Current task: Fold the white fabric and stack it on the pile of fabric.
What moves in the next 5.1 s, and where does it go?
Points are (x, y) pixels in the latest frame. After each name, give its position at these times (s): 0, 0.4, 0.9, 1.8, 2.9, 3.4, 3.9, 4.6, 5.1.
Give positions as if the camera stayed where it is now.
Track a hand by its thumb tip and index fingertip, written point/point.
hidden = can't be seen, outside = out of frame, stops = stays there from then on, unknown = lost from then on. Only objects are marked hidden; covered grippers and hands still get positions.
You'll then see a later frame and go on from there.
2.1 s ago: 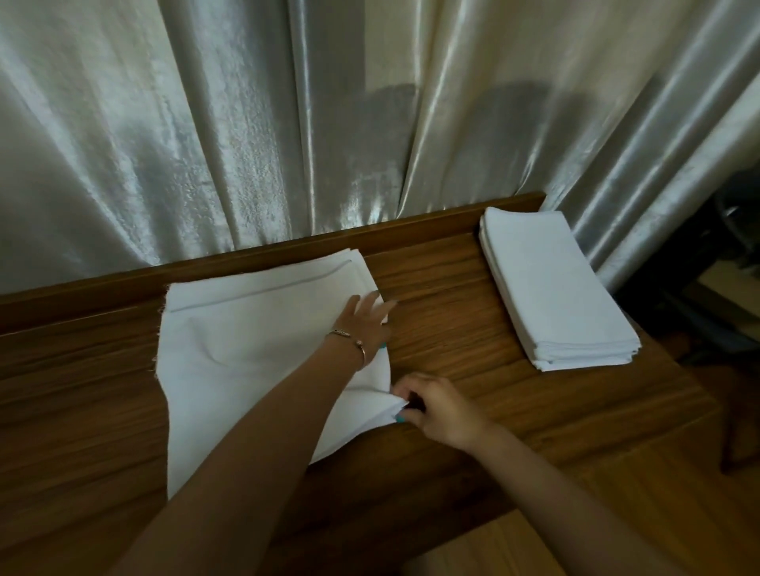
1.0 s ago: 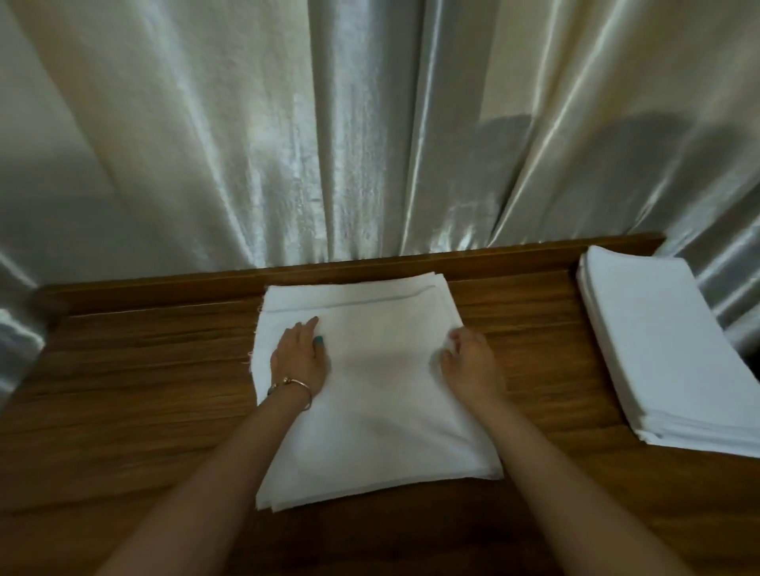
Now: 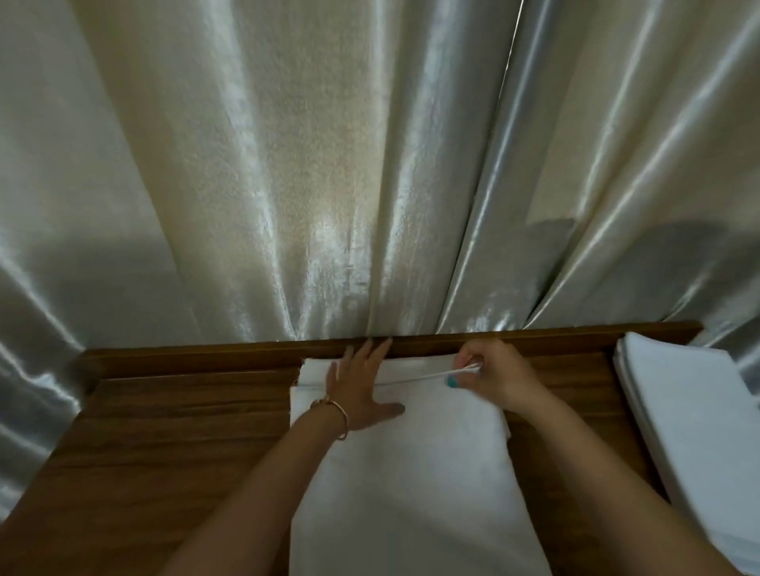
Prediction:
white hemmed cloth: (410, 475) (456, 468) (518, 398) (467, 366) (437, 455) (435, 514) (439, 506) (384, 513) (404, 499)
left hand: (404, 406)/(388, 339) (433, 416)/(410, 415) (382, 336)/(321, 321) (298, 223)/(308, 231) (392, 356)/(390, 378) (443, 400)/(465, 400) (446, 397)/(454, 405) (446, 310)/(460, 306) (427, 270)/(450, 269)
right hand: (443, 381)/(452, 371) (498, 365)/(496, 360) (689, 236)/(708, 224) (727, 237)/(742, 226) (502, 359)/(506, 369) (444, 396)/(447, 379) (519, 414)/(477, 367) (536, 396)/(496, 350) (514, 446)/(502, 353)

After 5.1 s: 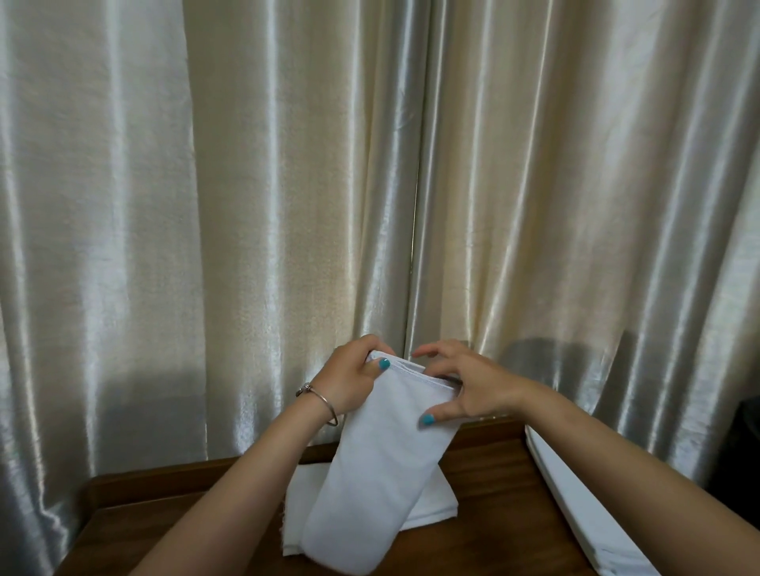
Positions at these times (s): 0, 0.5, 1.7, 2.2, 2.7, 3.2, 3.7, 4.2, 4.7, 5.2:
white hemmed cloth: (382, 457) (397, 444) (447, 421) (411, 443) (376, 464) (369, 494) stops
folded white cloth with frayed edge: (430, 499) (430, 499) (430, 499) (430, 499) (430, 499) (430, 499) (430, 499) (430, 499) (430, 499) (369, 458)
left hand: (383, 355)/(391, 355) (371, 340)/(379, 340) (404, 494)/(402, 472) (331, 439)/(324, 434) (297, 455)/(294, 441) (298, 486)/(290, 469) (301, 482)/(288, 461) (373, 477)/(355, 455) (362, 487)/(350, 460) (328, 483)/(307, 465)
right hand: (422, 418)/(417, 390) (442, 379)/(436, 348) (461, 321)/(468, 323) (469, 378)/(472, 385) (436, 422)/(438, 421) (423, 451)/(428, 439) (418, 443)/(426, 442) (377, 479)/(380, 454) (387, 476)/(398, 448) (407, 466)/(426, 449)

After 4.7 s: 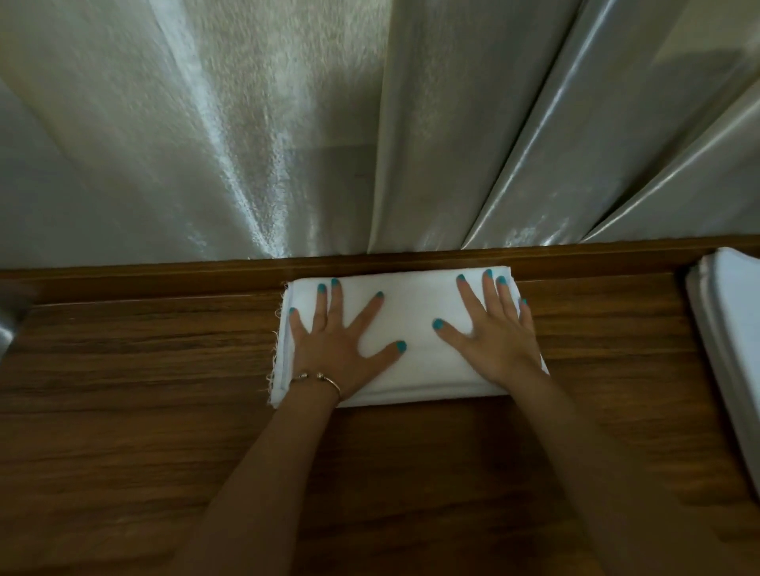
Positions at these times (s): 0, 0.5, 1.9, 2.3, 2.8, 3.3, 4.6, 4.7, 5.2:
white hemmed cloth: (410, 333) (407, 334) outside outside outside outside outside outside outside
folded white cloth with frayed edge: (410, 395) (411, 397) outside outside outside outside hidden hidden hidden
left hand: (395, 336)/(378, 287) (341, 318)/(309, 283) outside outside outside outside outside/(713, 270) outside/(699, 293) outside/(726, 297)
right hand: (439, 320)/(463, 273) (474, 304)/(512, 278) outside outside outside outside outside outside outside

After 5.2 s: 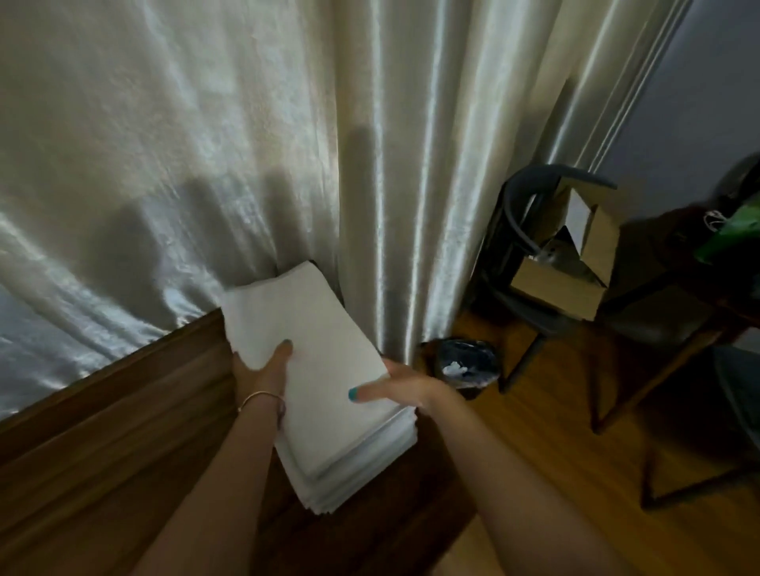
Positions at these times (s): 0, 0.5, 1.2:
white hemmed cloth: (315, 362) (332, 350) (328, 371)
left hand: (294, 339)/(252, 344) (302, 331)/(259, 339) (309, 296)/(297, 271)
right hand: (348, 402)/(352, 370) (372, 373)/(367, 355) (312, 339)/(318, 294)

